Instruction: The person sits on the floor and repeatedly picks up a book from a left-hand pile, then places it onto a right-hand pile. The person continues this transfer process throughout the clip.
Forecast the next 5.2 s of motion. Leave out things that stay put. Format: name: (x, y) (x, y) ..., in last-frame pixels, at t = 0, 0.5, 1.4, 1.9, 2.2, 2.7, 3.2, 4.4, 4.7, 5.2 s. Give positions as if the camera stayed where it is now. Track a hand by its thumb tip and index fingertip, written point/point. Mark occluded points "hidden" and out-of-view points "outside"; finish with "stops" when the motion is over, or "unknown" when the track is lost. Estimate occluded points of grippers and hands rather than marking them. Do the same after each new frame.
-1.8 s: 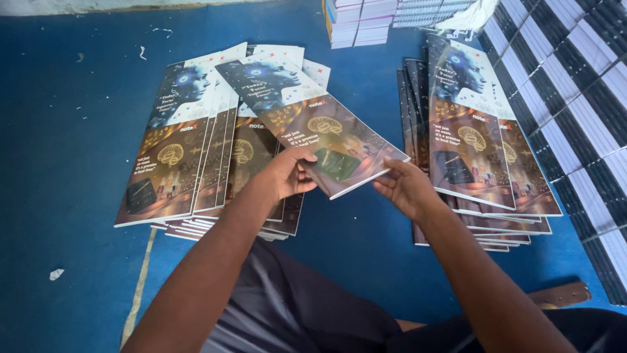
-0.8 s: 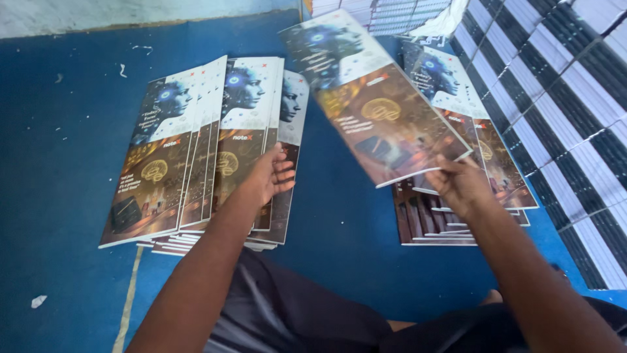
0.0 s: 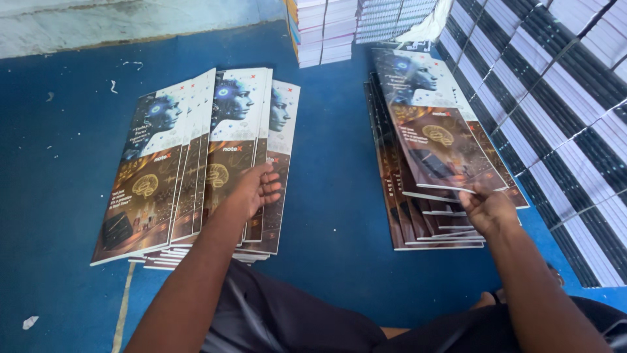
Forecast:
noteX notebook with blue face and brown cover: (431, 118) (438, 120) (444, 123) stops
noteX notebook with blue face and brown cover: (150, 164) (150, 164) (150, 164) (168, 163) (166, 162) (167, 161) (184, 148) (271, 140) (283, 146) (313, 131)
left hand: (269, 165)/(272, 169) (265, 161)/(267, 164) (205, 183)/(162, 181) (246, 182)/(218, 168) (221, 175)/(208, 163) (201, 188)/(169, 197) (190, 180)/(189, 178) (280, 170)/(276, 166) (286, 179)/(283, 170) (278, 173)/(281, 177)
right hand: (478, 186)/(473, 183) (480, 187)/(508, 189) (455, 176)/(469, 162) (451, 173)/(464, 159) (450, 174)/(464, 160) (447, 174)/(460, 159) (447, 173)/(459, 159) (365, 185)/(361, 187) (363, 187)/(365, 195) (390, 185)/(390, 182)

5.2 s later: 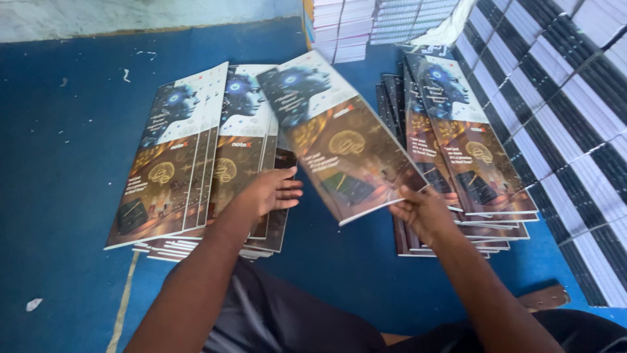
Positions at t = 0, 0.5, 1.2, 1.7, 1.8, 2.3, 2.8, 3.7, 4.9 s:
noteX notebook with blue face and brown cover: (333, 129) (418, 107) (450, 117) (461, 121) (461, 122) (467, 127) stops
noteX notebook with blue face and brown cover: (166, 151) (166, 151) (166, 151) (166, 151) (166, 151) (166, 151) (166, 151) (193, 149) (203, 143)
left hand: (293, 170)/(294, 174) (292, 169)/(290, 174) (291, 170)/(288, 175) (289, 170)/(287, 175) (289, 170)/(286, 175) (282, 163)/(282, 167) (232, 163)/(225, 152) (253, 186)/(243, 172) (212, 183)/(190, 183)
right hand: (405, 188)/(405, 185) (467, 176)/(467, 171) (502, 183)/(496, 181) (510, 186)/(506, 183) (509, 188)/(508, 186) (506, 183)/(507, 182) (474, 179)/(479, 170) (470, 180)/(473, 173) (468, 180)/(470, 176)

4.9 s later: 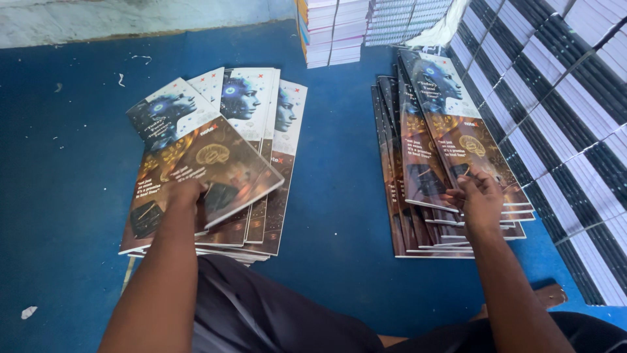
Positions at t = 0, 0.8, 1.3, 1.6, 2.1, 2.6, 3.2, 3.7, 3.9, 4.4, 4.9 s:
noteX notebook with blue face and brown cover: (198, 145) (253, 128) (280, 128) (285, 131) (296, 139) (302, 144) (332, 134) (402, 110) (426, 108) (446, 117) (454, 122)
left hand: (208, 185)/(186, 186) (245, 165)/(241, 158) (276, 168)/(269, 159) (283, 170)/(278, 161) (294, 179)/(290, 171) (295, 174)/(297, 182) (287, 172)/(286, 177) stops
right hand: (463, 179)/(464, 174) (453, 179)/(459, 168) (424, 181)/(431, 168) (392, 183)/(396, 174) (376, 190)/(370, 189) (378, 200)/(377, 188) (410, 195)/(408, 188) (461, 182)/(461, 175) (479, 182)/(483, 168) (498, 187)/(499, 179) (514, 192)/(508, 189)

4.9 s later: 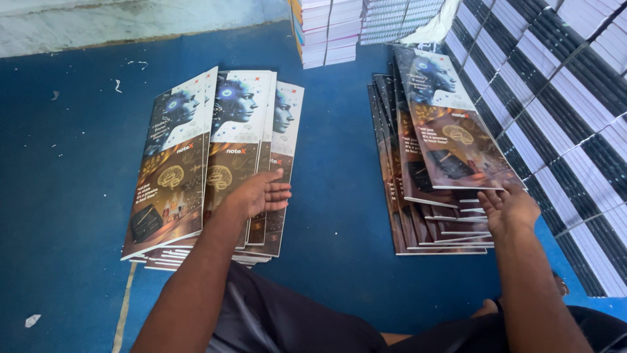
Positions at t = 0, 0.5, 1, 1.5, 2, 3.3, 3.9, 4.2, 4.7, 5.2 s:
noteX notebook with blue face and brown cover: (173, 153) (173, 153) (173, 153) (175, 155) (195, 150) (222, 141) (255, 130) (264, 134) (274, 142) (287, 145)
left hand: (282, 172)/(281, 176) (268, 166)/(268, 167) (219, 176)/(183, 155) (222, 190)/(198, 180) (249, 181)/(234, 180) (217, 179)/(192, 166) (265, 164)/(262, 162) (278, 170)/(272, 164) (284, 170)/(289, 171) (294, 175)/(298, 173)
right hand: (510, 185)/(504, 183) (494, 178)/(520, 172) (460, 175)/(496, 159) (459, 173)/(492, 157) (443, 176)/(465, 158) (419, 185)/(435, 164) (407, 187)/(420, 164) (397, 185)/(408, 167) (374, 189)/(376, 181) (374, 185)/(367, 192)

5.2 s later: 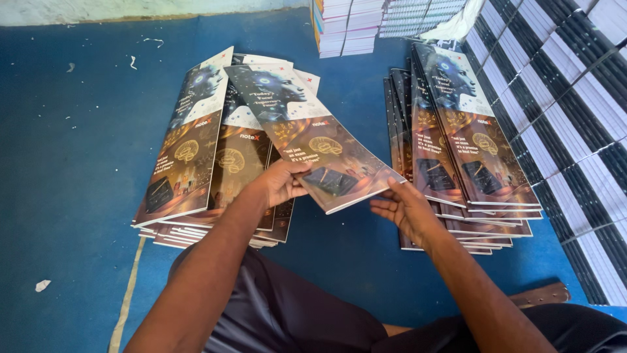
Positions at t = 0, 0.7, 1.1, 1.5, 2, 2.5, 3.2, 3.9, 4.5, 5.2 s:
noteX notebook with blue face and brown cover: (308, 130) (321, 135) (343, 125) (391, 119) (405, 108) (450, 112) (467, 121) (476, 122) stops
left hand: (310, 163)/(313, 162) (311, 167)/(314, 176) (305, 159)/(307, 168) (306, 163)/(306, 171) (307, 165)/(305, 172) (307, 168)/(304, 175) (307, 169)/(303, 175) (307, 170)/(302, 176) (308, 170)/(303, 176) (282, 151)/(278, 146)
right hand: (391, 178)/(382, 185) (393, 190)/(390, 184) (412, 182)/(410, 177) (445, 178)/(447, 175) (460, 176)/(460, 174) (497, 181)/(496, 176) (519, 185)/(517, 184) (516, 196)/(521, 188) (529, 197)/(531, 191) (468, 176)/(484, 159)

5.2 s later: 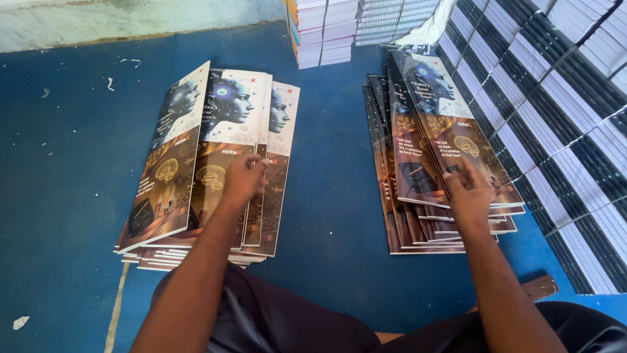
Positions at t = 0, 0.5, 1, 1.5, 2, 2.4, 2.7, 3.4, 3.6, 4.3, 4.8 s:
noteX notebook with blue face and brown cover: (169, 149) (169, 149) (176, 148) (203, 145) (203, 143) (213, 136) (227, 135) (277, 140) (289, 145) (295, 141) (305, 148)
left hand: (265, 163)/(262, 159) (212, 178)/(181, 159) (210, 184)/(195, 182) (252, 191)/(231, 183) (222, 191)/(164, 177) (194, 177)/(171, 176) (212, 173)/(212, 171) (282, 176)/(282, 176) (290, 182)/(290, 180) (300, 178)/(300, 174) (308, 185)/(310, 182)
right hand: (448, 175)/(462, 158) (427, 179)/(439, 157) (423, 181)/(435, 161) (425, 181)/(434, 163) (423, 182)/(434, 163) (423, 184)/(433, 164) (420, 184)/(429, 164) (394, 190)/(404, 172) (380, 196)/(388, 177) (383, 188)/(371, 193) (373, 203)/(368, 206)

